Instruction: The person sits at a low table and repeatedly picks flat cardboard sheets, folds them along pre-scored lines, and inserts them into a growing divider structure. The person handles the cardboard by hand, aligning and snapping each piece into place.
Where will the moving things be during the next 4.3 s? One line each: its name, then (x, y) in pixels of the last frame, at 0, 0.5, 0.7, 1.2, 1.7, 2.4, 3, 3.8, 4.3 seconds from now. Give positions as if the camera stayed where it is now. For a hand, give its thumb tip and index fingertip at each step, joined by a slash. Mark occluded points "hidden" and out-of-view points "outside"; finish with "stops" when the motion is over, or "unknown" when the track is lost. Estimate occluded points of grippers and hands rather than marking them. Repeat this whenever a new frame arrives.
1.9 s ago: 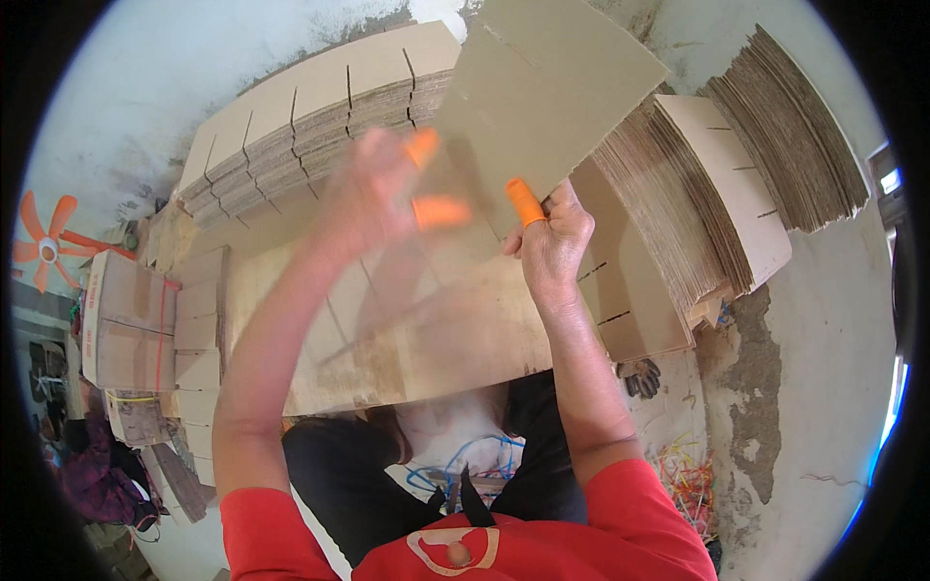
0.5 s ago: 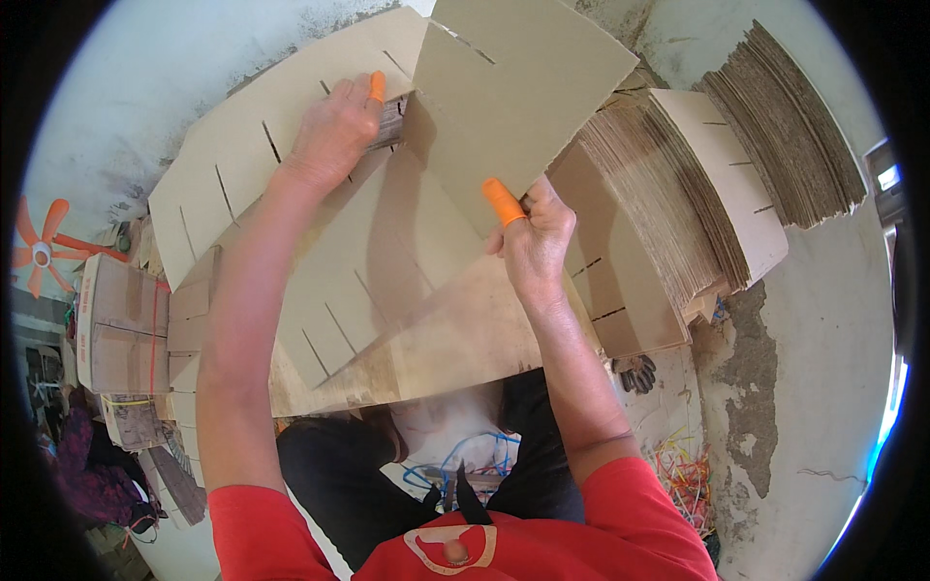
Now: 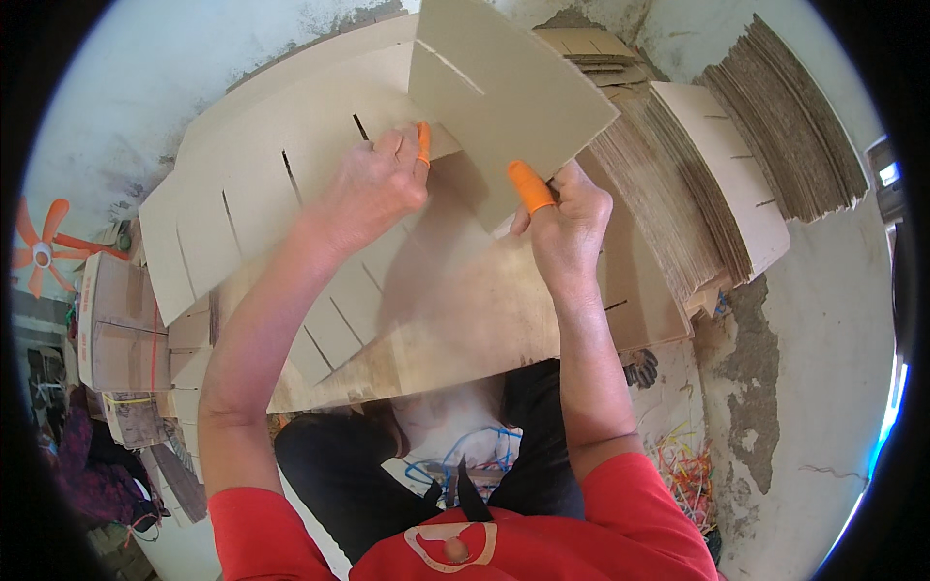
short slotted cardboard sheet: (501, 109) (499, 111) (495, 115) (483, 115) (479, 133) (482, 205) (483, 265) stops
long slotted cardboard strip: (371, 290) hidden hidden hidden hidden (403, 333) (417, 330) (416, 326) (401, 326)
long slotted cardboard strip: (298, 182) (335, 241) (355, 292) stops
long slotted cardboard strip: (298, 80) (298, 80) (292, 93) (291, 114) (303, 177) (303, 289) stops
bunch of slotted cardboard sheets: hidden hidden hidden hidden hidden hidden (628, 218) (651, 233) (533, 373)
left hand: (385, 171)/(405, 142) (466, 245)/(457, 188) (408, 107)/(376, 71) (373, 106)/(383, 87) (386, 159)/(407, 129) (373, 349)/(349, 314) (383, 342)/(374, 333) (383, 335)/(372, 322) (384, 336)/(374, 322)
right hand: (515, 175)/(523, 168) (506, 174)/(508, 177) (498, 178)/(501, 183) (490, 186)/(492, 186) (492, 191)/(539, 121) (428, 197)/(412, 178) (650, 257)/(667, 230) (735, 170)/(746, 170) (674, 165)/(667, 166)

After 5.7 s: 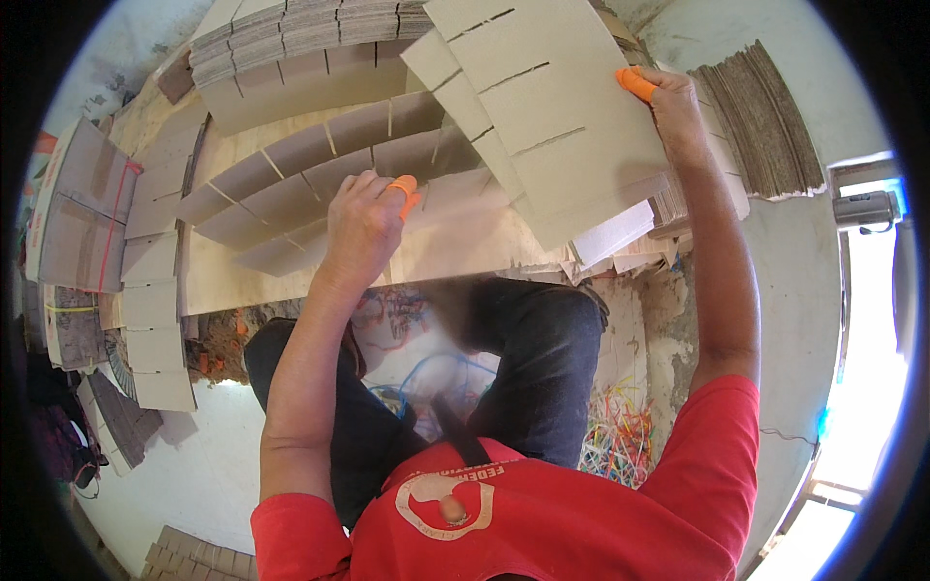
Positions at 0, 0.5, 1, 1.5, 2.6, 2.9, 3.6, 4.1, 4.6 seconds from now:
long slotted cardboard strip: (411, 211) (411, 214) (410, 217) (341, 235) (341, 237) (347, 238) (388, 231) (396, 226) (400, 224)
short slotted cardboard sheet: (559, 102) (543, 106) (514, 107) (501, 108) (457, 134) (459, 133) (464, 168) stops
short slotted cardboard sheet: hidden hidden hidden hidden hidden (525, 115) (525, 115) (533, 138) (535, 135)
left hand: (412, 200)/(412, 182) (412, 200)/(411, 186) (422, 201)/(417, 183) (434, 197)/(429, 183) (435, 203)/(430, 193) (434, 201)/(430, 191) (431, 207)/(428, 196) (425, 213)/(420, 194) (424, 213)/(419, 195)
right hand: (621, 71)/(612, 74) (591, 68)/(592, 30) (560, 68)/(556, 27) (543, 78)/(539, 40) (502, 116)/(505, 70) (574, 118)/(586, 81) (518, 214)/(520, 206) (579, 149)/(594, 117) (593, 157)/(596, 128)

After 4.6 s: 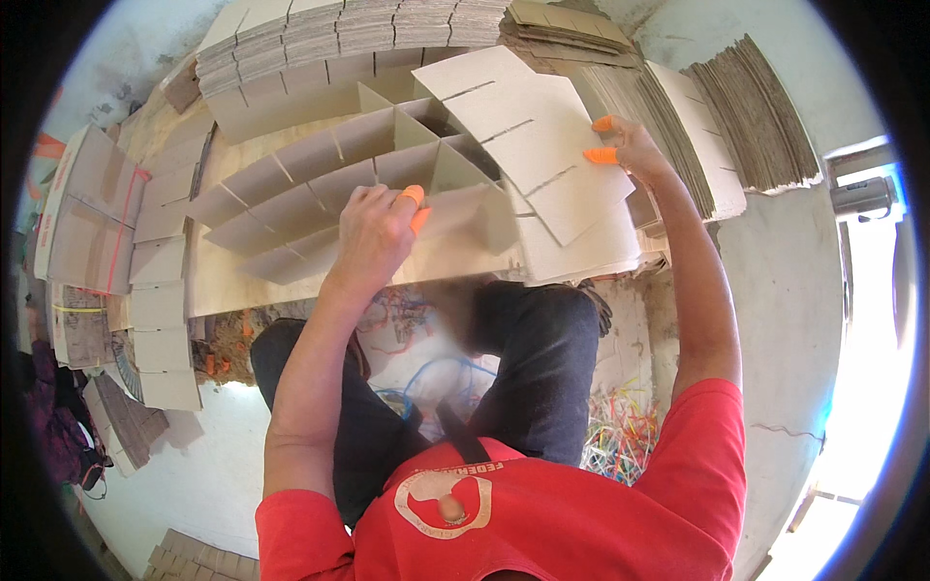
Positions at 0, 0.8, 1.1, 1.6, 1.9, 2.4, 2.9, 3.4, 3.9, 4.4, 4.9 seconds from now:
long slotted cardboard strip: (400, 225) (379, 235) (377, 234) (375, 233) (378, 232) (383, 236) (386, 234) (389, 237) (385, 242) (357, 249) (357, 253)
short slotted cardboard sheet: (530, 138) (422, 134) (403, 145) (393, 163) (388, 159) (391, 184) (408, 184) stops
short slotted cardboard sheet: hidden hidden hidden hidden hidden (552, 157) (556, 169) (568, 156) (571, 144) (474, 108) (367, 155)
left hand: (423, 215)/(417, 197) (374, 226)/(367, 214) (372, 223)/(365, 214) (370, 220)/(363, 212) (371, 221)/(365, 211) (381, 225)/(376, 214) (376, 221)/(368, 213) (380, 229)/(368, 210) (376, 243)/(363, 216) (337, 247)/(322, 227) (338, 243)/(331, 235)
right hand: (588, 158)/(591, 129) (499, 127)/(480, 60) (466, 145)/(441, 89) (434, 163)/(406, 125) (444, 164)/(427, 143) (450, 207)/(439, 190) (591, 173)/(600, 163) (642, 152)/(628, 153) (615, 153)/(612, 154) (549, 68)/(560, 18) (393, 90)/(384, 51)

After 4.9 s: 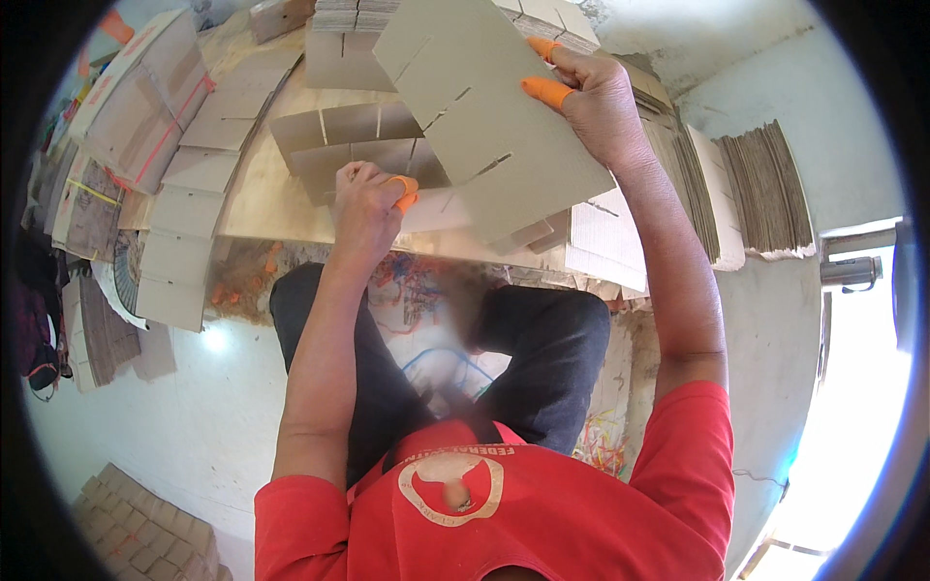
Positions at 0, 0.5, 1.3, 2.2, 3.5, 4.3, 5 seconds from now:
long slotted cardboard strip: (429, 211) (428, 212) (430, 214) (440, 211) (398, 223) (391, 229) (441, 207)
short slotted cardboard sheet: (491, 123) (476, 127) (433, 145) (450, 166) stops
short slotted cardboard sheet: hidden hidden (609, 167) (600, 185) (396, 127) (362, 152) (398, 177)
left hand: (413, 197)/(410, 187) (415, 197)/(412, 187) (419, 200)/(421, 191) (412, 199)/(411, 187) (360, 206)/(359, 194) (368, 205)/(363, 193) (385, 207)/(381, 132)
right hand: (526, 83)/(525, 52) (512, 96)/(511, 73) (452, 144)/(445, 126) (631, 204)/(638, 201) (436, 81)/(425, 39) (387, 135)/(385, 115) (487, 133)/(501, 100)

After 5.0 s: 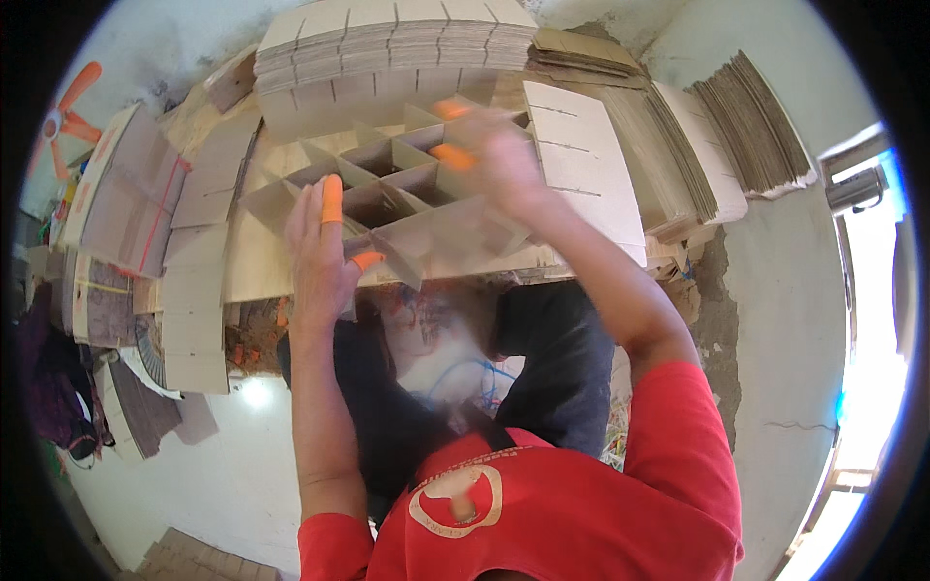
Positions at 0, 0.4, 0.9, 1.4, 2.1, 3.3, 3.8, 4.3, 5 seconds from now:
long slotted cardboard strip: (414, 237) (411, 201) (434, 172) (221, 157) (192, 227) stops
long slotted cardboard strip: (400, 184) (399, 166) (428, 152) (211, 156) hidden hidden hidden hidden hidden
long slotted cardboard strip: (378, 153) (417, 128) (450, 135) (199, 149) hidden hidden hidden hidden hidden
bunch of slotted cardboard sheets: (586, 167) (577, 178) (647, 148) (619, 148) hidden hidden hidden hidden hidden
short slotted cardboard sheet: (458, 177) (457, 153) hidden hidden hidden hidden hidden hidden hidden
short slotted cardboard sheet: (404, 198) (412, 159) hidden hidden hidden hidden hidden hidden hidden
short slotted cardboard sheet: (356, 225) (366, 170) hidden hidden hidden hidden hidden hidden hidden
short slotted cardboard sheet: (586, 163) (573, 172) (647, 137) (623, 126) (578, 47) (606, 54) (586, 53) (560, 60) (552, 58)
long slotted cardboard strip: hidden (394, 10) (394, 10) (394, 10) (394, 10) (393, 33) (433, 115) (462, 134) (462, 134)
long slotted cardboard strip: hidden hidden hidden hidden hidden hidden outside (408, 6) (417, 55)
left hand: (363, 249)/(336, 182) (362, 195)/(364, 103) (359, 187)/(361, 165) (187, 285)/(173, 258) (216, 234)/(195, 222) (453, 43)/(474, 20) (504, 156)/(521, 124) (446, 28)/(446, 21) (469, 80)/(486, 59)
right hand: (437, 154)/(443, 116) (612, 189)/(624, 173) (687, 142)/(698, 147) (669, 141)/(671, 139) (602, 102)/(607, 91) (563, 105)/(565, 106) (548, 106)/(549, 103) (533, 127)/(535, 131) (550, 104)/(556, 100)

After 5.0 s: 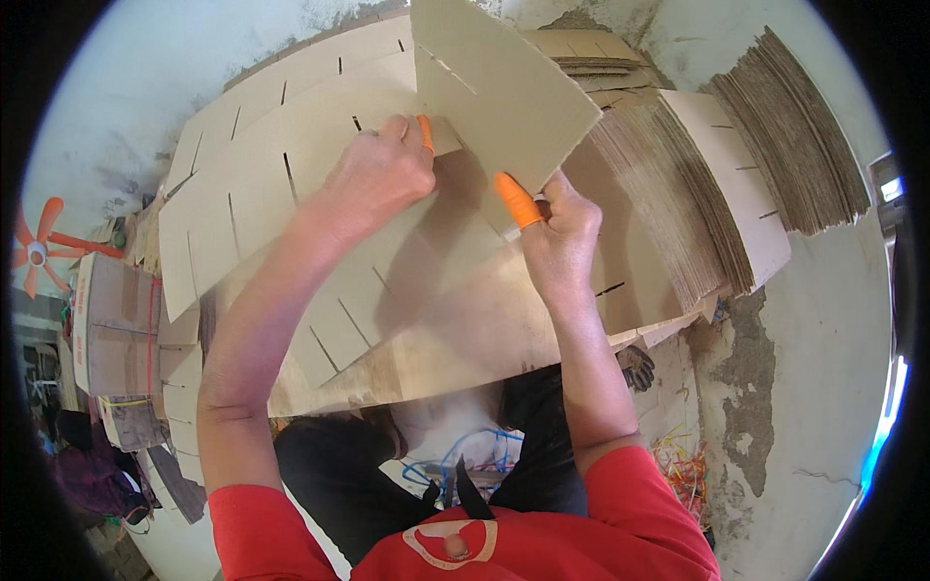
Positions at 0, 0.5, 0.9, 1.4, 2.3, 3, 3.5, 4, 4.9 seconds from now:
short slotted cardboard sheet: (497, 109) (510, 110) (495, 114) (482, 116) hidden (495, 257) stops
long slotted cardboard strip: (381, 283) hidden hidden hidden (428, 360) (434, 327) (432, 324) (435, 329) (414, 352)
long slotted cardboard strip: (298, 182) (351, 245) (403, 313) stops
long slotted cardboard strip: (298, 76) (298, 76) (296, 95) (279, 122) (328, 276) stops
bunch of slotted cardboard sheets: hidden hidden hidden hidden (641, 262) (620, 239) (610, 234) (611, 240) (540, 296)
left hand: (392, 170)/(410, 132) (483, 258)/(467, 206) (368, 88)/(362, 81) (364, 93)/(384, 64) (394, 367)/(364, 321) (367, 345)/(353, 325) (376, 349)/(367, 332) (377, 348)/(371, 338) (389, 356)/(378, 349)
right hand: (505, 185)/(514, 175) (506, 190)/(528, 205) (503, 193)/(512, 200) (497, 202)/(515, 203) (435, 202)/(432, 194) (642, 239)/(647, 216) (634, 231)/(635, 216) (624, 230)/(629, 215) (662, 181)/(653, 177)

